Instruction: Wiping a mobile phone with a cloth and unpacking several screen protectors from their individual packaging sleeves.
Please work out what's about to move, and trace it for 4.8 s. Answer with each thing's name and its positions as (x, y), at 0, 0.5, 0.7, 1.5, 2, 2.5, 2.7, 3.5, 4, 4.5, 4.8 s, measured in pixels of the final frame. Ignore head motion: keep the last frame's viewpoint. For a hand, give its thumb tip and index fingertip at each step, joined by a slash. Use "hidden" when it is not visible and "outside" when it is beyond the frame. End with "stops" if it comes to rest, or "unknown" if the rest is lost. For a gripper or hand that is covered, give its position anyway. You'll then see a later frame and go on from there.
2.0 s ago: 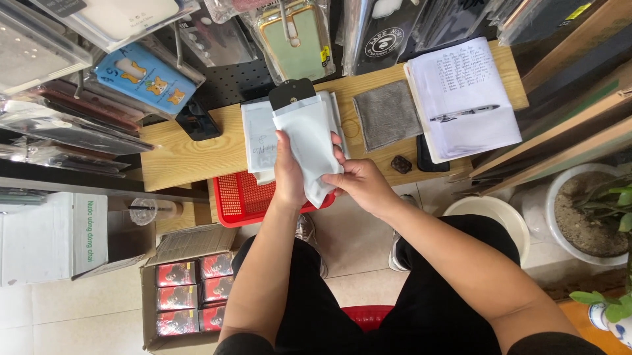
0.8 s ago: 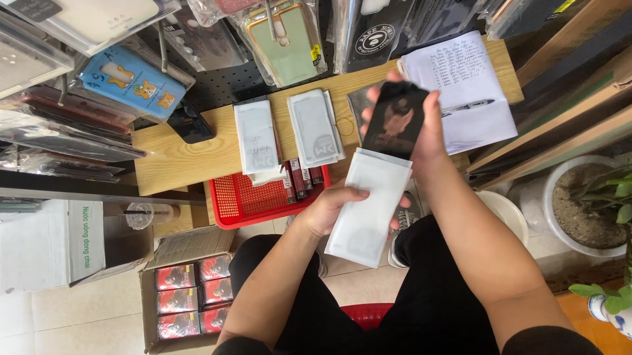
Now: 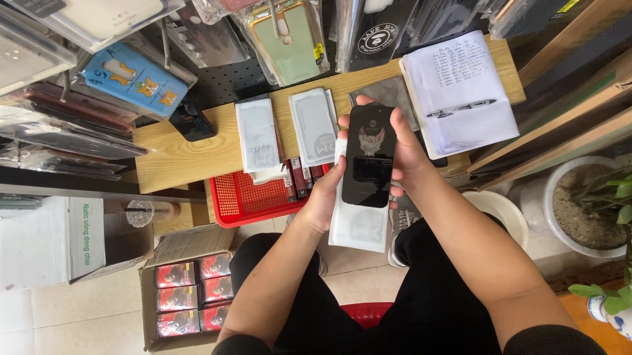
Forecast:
white packaging sleeve: (359, 200) (349, 184) (338, 175) (298, 164) (287, 161) (327, 175) (327, 177) (318, 170) (337, 180) (327, 174) (323, 171)
black screen protector with wing logo: (368, 156) (353, 179) (342, 172) (307, 158) (293, 154) (334, 173) (334, 174) (325, 165) (343, 179) (332, 170) (329, 167)
left hand: (345, 151)/(397, 167) (326, 144)/(376, 149) (310, 139)/(361, 142) (272, 135)/(320, 126) (257, 130)/(306, 122) (312, 148)/(347, 146) (313, 143)/(352, 143) (292, 131)/(346, 130) (329, 138)/(369, 145) (309, 139)/(348, 138) (301, 134)/(341, 131)
right hand: (395, 109)/(362, 98) (374, 124)/(348, 108) (364, 141)/(351, 103) (319, 215)/(293, 184) (316, 237)/(288, 205) (349, 171)/(324, 139) (351, 164)/(336, 120) (326, 205)/(300, 172) (348, 172)/(334, 126) (349, 157)/(340, 114) (349, 153)/(340, 112)

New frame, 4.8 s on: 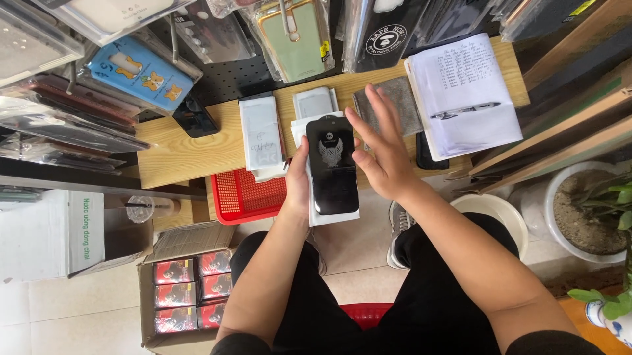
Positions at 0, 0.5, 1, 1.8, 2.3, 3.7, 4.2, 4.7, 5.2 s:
white packaging sleeve: (327, 170) (315, 166) (300, 159) (279, 155) (281, 157) (318, 177) (335, 177) (345, 175) (334, 167)
black screen protector with wing logo: (333, 166) (320, 161) (304, 157) (280, 144) (281, 148) (334, 175) (353, 177) (361, 179) (374, 167)
left hand: (305, 132)/(345, 130) (290, 130)/(316, 126) (270, 131)/(312, 121) (232, 130)/(275, 108) (236, 131)/(287, 115) (308, 146)/(349, 141) (351, 186)/(336, 117) (378, 197)/(344, 116) (361, 171)/(333, 118)
right hand: (354, 152)/(346, 110) (352, 157)/(330, 124) (345, 170)/(318, 142) (328, 222)/(299, 187) (326, 211)/(307, 179) (337, 268)/(316, 232) (360, 207)/(340, 176) (375, 175)/(358, 136) (399, 139)/(376, 105)

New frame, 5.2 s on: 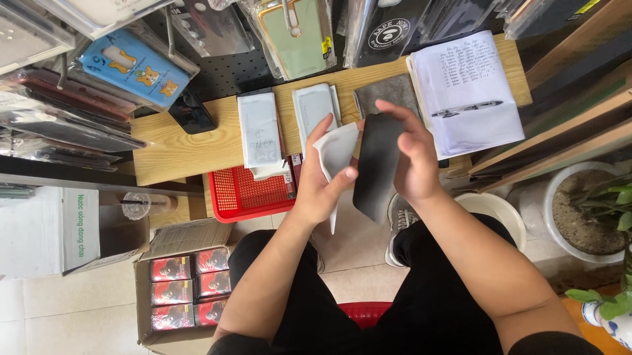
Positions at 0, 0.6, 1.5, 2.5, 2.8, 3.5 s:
white packaging sleeve: (336, 168) (323, 171) (330, 170) (344, 183) (347, 194) (356, 208)
black screen protector with wing logo: (376, 168) (401, 163) (386, 166) (351, 160) (352, 174) (363, 184)
left hand: (363, 172)/(335, 118) (322, 161)/(335, 136) (338, 155)/(347, 139) (319, 144)/(378, 154) (329, 152)/(378, 168) (343, 158)/(388, 181)
right hand: (402, 140)/(379, 104) (435, 118)/(382, 104) (401, 157)/(378, 117) (384, 143)/(379, 110) (376, 167)/(375, 128) (390, 164)/(362, 120)

